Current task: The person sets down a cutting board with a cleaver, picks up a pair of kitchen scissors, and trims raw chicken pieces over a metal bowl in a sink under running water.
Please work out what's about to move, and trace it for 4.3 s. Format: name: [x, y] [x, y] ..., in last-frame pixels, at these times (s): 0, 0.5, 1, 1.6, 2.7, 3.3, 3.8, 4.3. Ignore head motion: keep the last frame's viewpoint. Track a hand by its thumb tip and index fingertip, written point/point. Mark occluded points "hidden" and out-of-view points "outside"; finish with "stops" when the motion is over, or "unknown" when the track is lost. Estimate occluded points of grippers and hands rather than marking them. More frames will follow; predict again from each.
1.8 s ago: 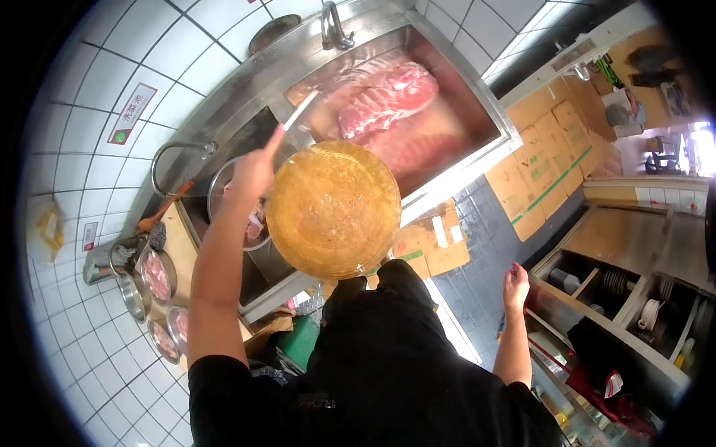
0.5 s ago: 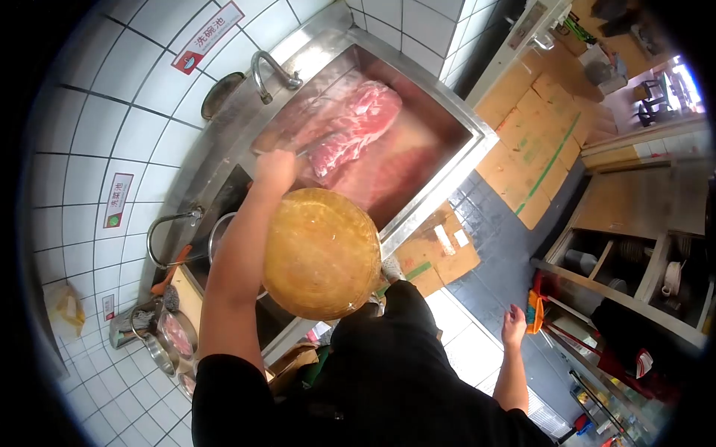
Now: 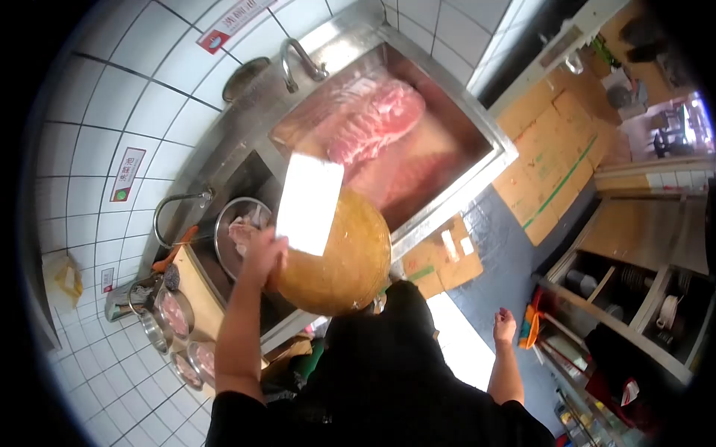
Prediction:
steel cleaver with wooden handle: [307, 209] [313, 243] stops
orange-handled kitchen scissors: hidden outside outside outside hidden [210, 270] [240, 341] [245, 305]
left hand: [285, 238]/[286, 241] [301, 290]/[289, 285] [281, 280]/[279, 266] [280, 283]/[273, 268] [280, 281]/[272, 281] [234, 322]/[234, 304] [236, 344]/[238, 339] [247, 330]/[238, 319]
right hand: [497, 313]/[501, 310] [412, 288]/[418, 279] [475, 273]/[497, 253] outside unknown

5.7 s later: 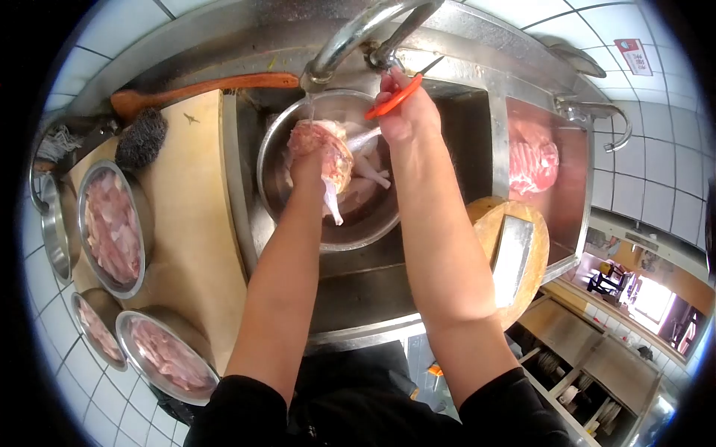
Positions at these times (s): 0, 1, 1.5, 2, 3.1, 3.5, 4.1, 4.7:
orange-handled kitchen scissors: [407, 89] [339, 146] [346, 147] [354, 147] [315, 192] [312, 192] [317, 200] [322, 197]
raw chicken leg: [323, 154] [298, 146] [308, 147] [312, 149] [294, 143] [298, 149] [301, 151] [298, 159]
left hand: [321, 148]/[315, 144] [308, 148]/[294, 126] [309, 149]/[298, 124] [278, 147]/[289, 132] [276, 128]/[276, 115] [281, 134]/[286, 122] [279, 141]/[288, 138] [278, 151]/[281, 140]
right hand: [393, 69]/[394, 73] [328, 146]/[338, 136] [331, 140]/[339, 137] [334, 144]/[345, 134] [314, 198]/[334, 189] [304, 199]/[329, 195] [313, 190]/[299, 222] [314, 211]/[338, 211]

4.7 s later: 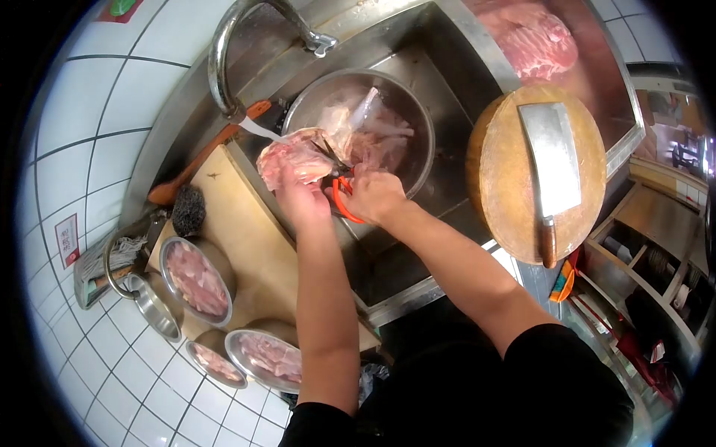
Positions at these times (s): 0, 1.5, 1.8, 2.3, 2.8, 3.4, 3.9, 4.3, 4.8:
orange-handled kitchen scissors: [340, 174] [341, 142] [340, 143] [344, 148] [340, 154] [342, 145] [343, 141] [346, 141] [344, 148]
raw chicken leg: [301, 158] [295, 162] [296, 163] [296, 163] [287, 154] [300, 157] [298, 161] [295, 161] [302, 162]
left hand: [282, 161]/[284, 151] [267, 147]/[265, 143] [265, 151]/[264, 144] [268, 154]/[268, 149] [290, 158]/[296, 151] [287, 161]/[293, 150] [285, 160]/[288, 150] [282, 163]/[287, 151] [291, 162]/[297, 150]
right hand: [336, 190]/[363, 179] [347, 153]/[355, 133] [349, 151]/[353, 134] [349, 157]/[356, 147] [342, 164]/[354, 155] [351, 151]/[357, 137] [355, 142]/[359, 132] [354, 146]/[363, 133] [352, 151]/[362, 148]

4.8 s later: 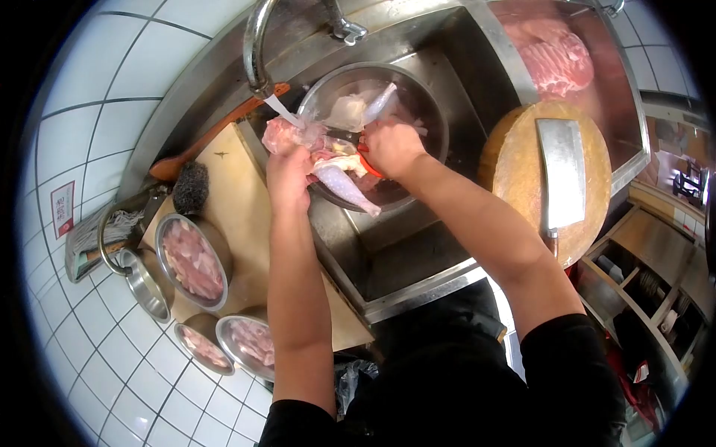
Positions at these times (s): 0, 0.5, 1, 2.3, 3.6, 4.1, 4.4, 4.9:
orange-handled kitchen scissors: [359, 140] [383, 130] [364, 138] [363, 134] [360, 148] [368, 134] [357, 133] [358, 142]
raw chicken leg: [317, 150] [316, 151] [310, 141] [309, 143] [308, 146] [307, 141] stops
left hand: [306, 148]/[312, 137] [299, 156]/[300, 136] [305, 146]/[306, 138] [297, 150]/[297, 138] [294, 155]/[291, 132] [301, 142]/[298, 131] [310, 138]/[304, 120] [306, 144]/[304, 128]
right hand: [368, 144]/[377, 142] [369, 139]/[377, 154] [362, 156]/[382, 133] [365, 148]/[383, 130] [362, 160]/[379, 159] [370, 149]/[389, 130] [363, 143]/[380, 126] [361, 154]/[375, 154]

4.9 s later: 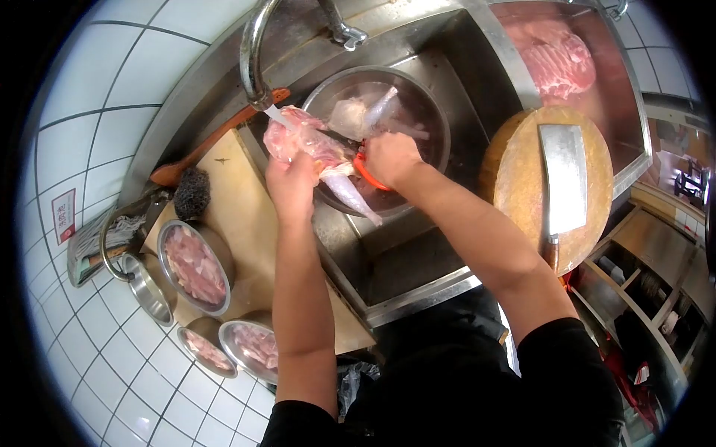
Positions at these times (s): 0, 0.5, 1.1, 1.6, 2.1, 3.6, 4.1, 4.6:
orange-handled kitchen scissors: [359, 149] [359, 163] [361, 138] [356, 138] [363, 138] [355, 137] [351, 160] [364, 150]
raw chicken leg: [309, 146] [308, 152] [312, 153] [303, 146] [305, 143] [306, 156] [308, 156] [303, 160]
left hand: [307, 151]/[304, 135] [301, 155]/[302, 148] [304, 157]/[306, 142] [293, 159]/[291, 158] [306, 134]/[299, 120] [301, 142]/[292, 126] [295, 145]/[300, 129] [294, 153]/[287, 142]
right hand: [362, 160]/[376, 160] [348, 168]/[373, 192] [364, 151]/[381, 135] [359, 153]/[377, 138] [365, 150]/[381, 128] [365, 142]/[375, 139] [330, 157]/[342, 185] [349, 166]/[383, 147]

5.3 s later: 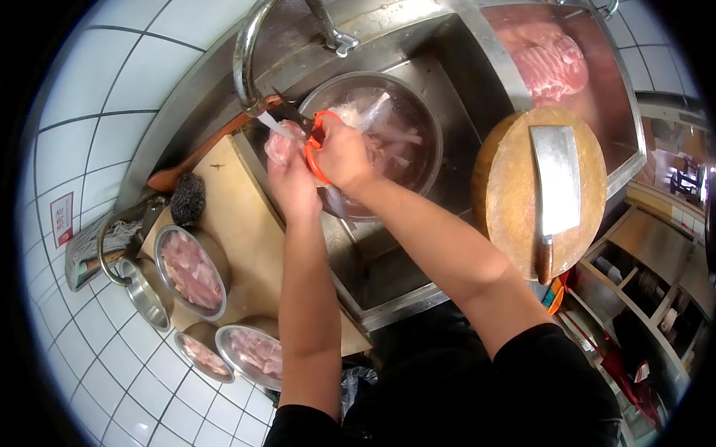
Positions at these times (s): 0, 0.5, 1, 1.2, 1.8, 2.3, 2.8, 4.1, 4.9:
orange-handled kitchen scissors: [309, 127] [314, 128] [321, 122] [321, 123] [322, 121] [383, 128] [359, 137] [335, 126] [334, 139]
raw chicken leg: [291, 149] [289, 151] [292, 150] [293, 151] [290, 152] [297, 157] [313, 159] [282, 158] [281, 158]
left hand: [298, 142]/[291, 128] [296, 142]/[293, 128] [299, 144]/[295, 130] [304, 143]/[298, 129] [298, 147]/[296, 133] [281, 148]/[279, 137] [279, 150]/[281, 135] [289, 167]/[269, 152] [279, 163]/[270, 149]
right hand: [308, 144]/[316, 135] [305, 138]/[318, 136] [312, 134]/[316, 134] [315, 137]/[321, 136] [301, 136]/[305, 130] [379, 125]/[371, 130] [340, 149]/[343, 149] [321, 137]/[331, 137] [339, 153]/[353, 128]

